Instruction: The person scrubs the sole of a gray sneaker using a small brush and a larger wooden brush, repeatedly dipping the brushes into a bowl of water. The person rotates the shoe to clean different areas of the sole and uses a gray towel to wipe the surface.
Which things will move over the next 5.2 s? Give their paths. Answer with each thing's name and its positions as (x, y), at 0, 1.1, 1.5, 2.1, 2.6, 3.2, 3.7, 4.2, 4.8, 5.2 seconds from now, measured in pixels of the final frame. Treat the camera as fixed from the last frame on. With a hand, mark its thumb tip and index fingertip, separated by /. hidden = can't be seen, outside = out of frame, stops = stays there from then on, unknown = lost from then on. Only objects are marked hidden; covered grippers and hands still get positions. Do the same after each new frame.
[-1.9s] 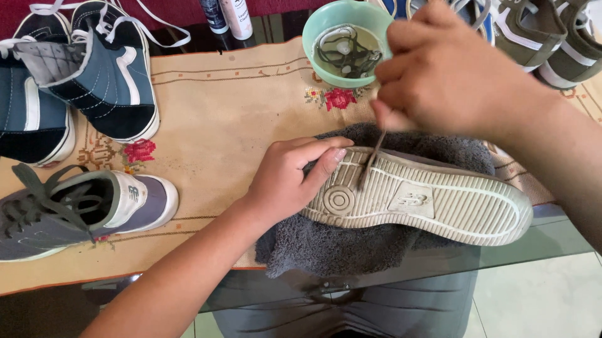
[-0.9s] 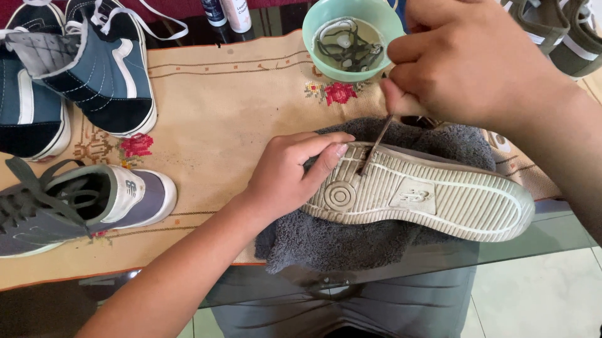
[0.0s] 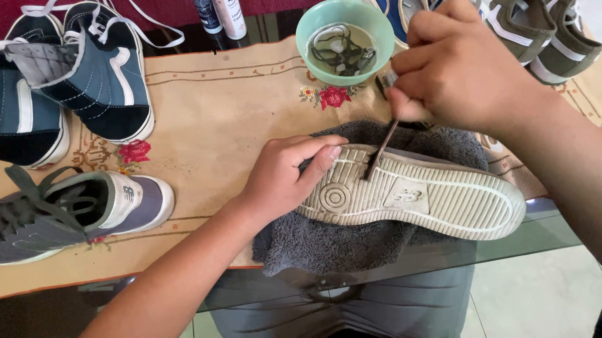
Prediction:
gray sneaker with white ribbed sole: (403, 192) (403, 193) (409, 193) (411, 193) (401, 146) (325, 178) (342, 205) (336, 208) (293, 204) (295, 208)
thin black brush: (388, 136) (422, 61) (397, 116) (425, 117) (425, 117) (425, 117) (425, 117) (425, 117) (425, 117) (393, 121)
gray fluffy towel: (359, 230) (359, 230) (359, 230) (359, 230) (359, 230) (404, 192) (426, 194) (390, 190) (412, 208) (412, 208)
left hand: (334, 151)/(344, 141) (333, 151)/(345, 141) (336, 150)/(349, 144) (342, 177)/(335, 144) (242, 94)/(281, 104) (266, 113)/(331, 112) (343, 169)/(351, 134) (326, 163)/(343, 146) (293, 122)/(329, 123) (303, 120)/(324, 130)
right hand: (381, 89)/(424, 90) (446, 13)/(481, 32) (402, 116)/(407, 104) (440, 200)/(366, 152) (438, 124)/(384, 118) (430, 185)/(454, 123) (433, 168)/(447, 132) (385, 208)/(372, 198) (458, 150)/(455, 149) (422, 149)/(417, 145)

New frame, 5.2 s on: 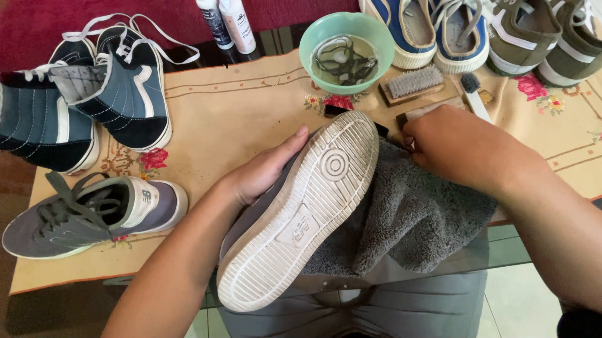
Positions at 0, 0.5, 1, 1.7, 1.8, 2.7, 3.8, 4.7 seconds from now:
gray sneaker with white ribbed sole: (297, 212) (301, 215) (302, 215) (303, 223) (303, 218) (303, 216) (311, 215) (306, 224)
thin black brush: (381, 130) (376, 120) (350, 117) stops
wooden brush with dark bristles: (419, 115) (419, 115) (429, 105) (434, 112) (432, 117) (421, 138) (428, 145) (342, 54)
left hand: (303, 129)/(327, 137) (312, 136)/(340, 142) (312, 136)/(342, 152) (329, 148)/(311, 171) (322, 145)/(321, 150) (295, 157)/(303, 153) (333, 99)/(336, 95) (334, 145)/(363, 126)
right hand: (423, 155)/(418, 151) (400, 129)/(400, 106) (442, 122)/(422, 81) (395, 161)/(381, 104) (386, 164)/(369, 114) (379, 163)/(363, 120) (379, 161)/(362, 116) (345, 62)/(327, 38)

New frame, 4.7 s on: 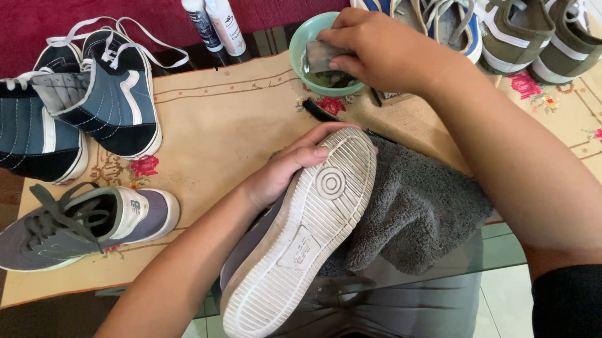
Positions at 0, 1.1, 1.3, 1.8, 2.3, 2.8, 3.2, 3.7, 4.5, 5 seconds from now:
gray sneaker with white ribbed sole: (299, 233) (293, 239) (288, 238) (283, 241) (294, 250) (291, 254) (288, 255) (299, 251) (304, 249) (299, 248)
wooden brush with dark bristles: (329, 62) (351, 44) (354, 84) (318, 224) (337, 156) (333, 196) (322, 230) (343, 171) (351, 137) (340, 183)
left hand: (325, 153)/(355, 131) (324, 148)/(359, 141) (317, 145)/(352, 143) (322, 123)/(358, 147) (332, 137)/(350, 136) (332, 139)/(344, 151) (331, 135)/(353, 139) (330, 135)/(353, 145) (335, 138)/(353, 146) (329, 137)/(351, 138)
right hand: (336, 65)/(318, 41) (357, 54)/(353, 18) (378, 100)/(370, 45) (313, 263)/(296, 226) (326, 180)/(319, 143) (323, 223)/(310, 193) (326, 252)/(305, 231) (338, 195)/(326, 161) (342, 152)/(336, 120) (333, 208)/(323, 176)

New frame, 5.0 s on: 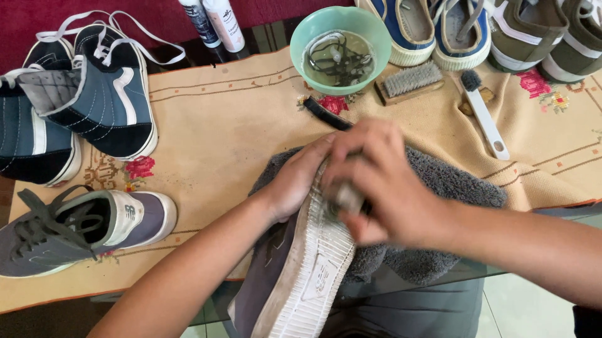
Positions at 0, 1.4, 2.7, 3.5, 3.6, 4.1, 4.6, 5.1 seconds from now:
wooden brush with dark bristles: (346, 188) (364, 147) (358, 162) (361, 149) (347, 186) (341, 203) (329, 237) (339, 219)
left hand: (333, 138)/(356, 139) (339, 139)/(363, 140) (336, 136)/(347, 154) (337, 136)/(361, 136) (332, 139)/(354, 142) (333, 139)/(352, 141) (336, 136)/(363, 150) (331, 139)/(349, 137)
right hand: (338, 215)/(327, 180) (353, 158)/(348, 132) (350, 179)/(343, 154) (349, 159)/(347, 128) (335, 204)/(331, 170) (327, 224)/(321, 192) (332, 275)/(308, 236) (337, 235)/(320, 217)

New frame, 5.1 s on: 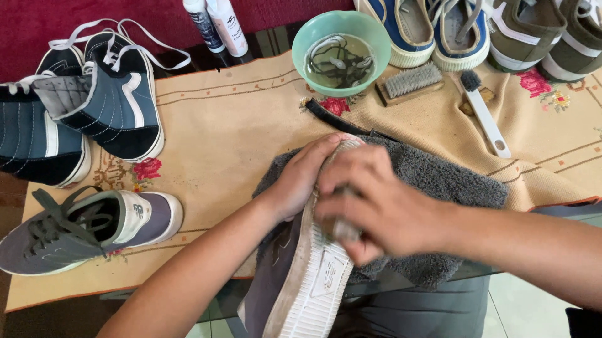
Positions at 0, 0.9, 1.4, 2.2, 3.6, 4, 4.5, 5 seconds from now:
wooden brush with dark bristles: (340, 216) (357, 156) (362, 151) (364, 159) (330, 237) (343, 189) (340, 207) (345, 232)
left hand: (333, 139)/(350, 137) (339, 139)/(352, 151) (339, 135)/(354, 145) (337, 136)/(355, 146) (337, 139)/(371, 151) (332, 145)/(350, 144) (336, 141)/(351, 141) (338, 141)/(368, 149)
right hand: (339, 231)/(322, 214) (346, 169)/(343, 143) (351, 162)/(347, 135) (358, 171)/(352, 142) (317, 261)/(290, 232) (327, 214)/(315, 178) (332, 219)/(317, 204) (342, 252)/(326, 235)

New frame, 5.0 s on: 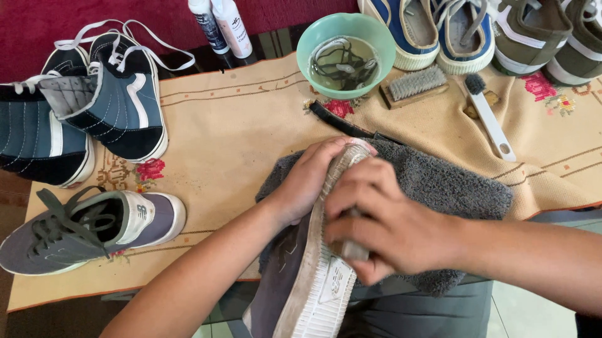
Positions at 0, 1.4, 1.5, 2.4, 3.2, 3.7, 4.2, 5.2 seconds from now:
gray sneaker with white ribbed sole: (309, 258) (317, 250) (318, 251) (311, 252) (312, 253) (314, 249) stops
wooden brush with dark bristles: (350, 235) (352, 14) (350, 32) (360, 200) (357, 193) (372, 170) (376, 165) (371, 171)
left hand: (343, 143)/(373, 151) (338, 140)/(370, 151) (339, 139)/(371, 151) (331, 143)/(357, 148) (325, 142)/(347, 139) (324, 138)/(348, 140) (322, 132)/(352, 144) (294, 132)/(328, 143)
right hand: (347, 255)/(331, 237) (334, 27)/outside (331, 46)/(331, 15) (359, 249)/(335, 228) (362, 208)/(340, 198) (369, 212)/(348, 152) (380, 201)/(353, 149) (369, 204)/(353, 157)

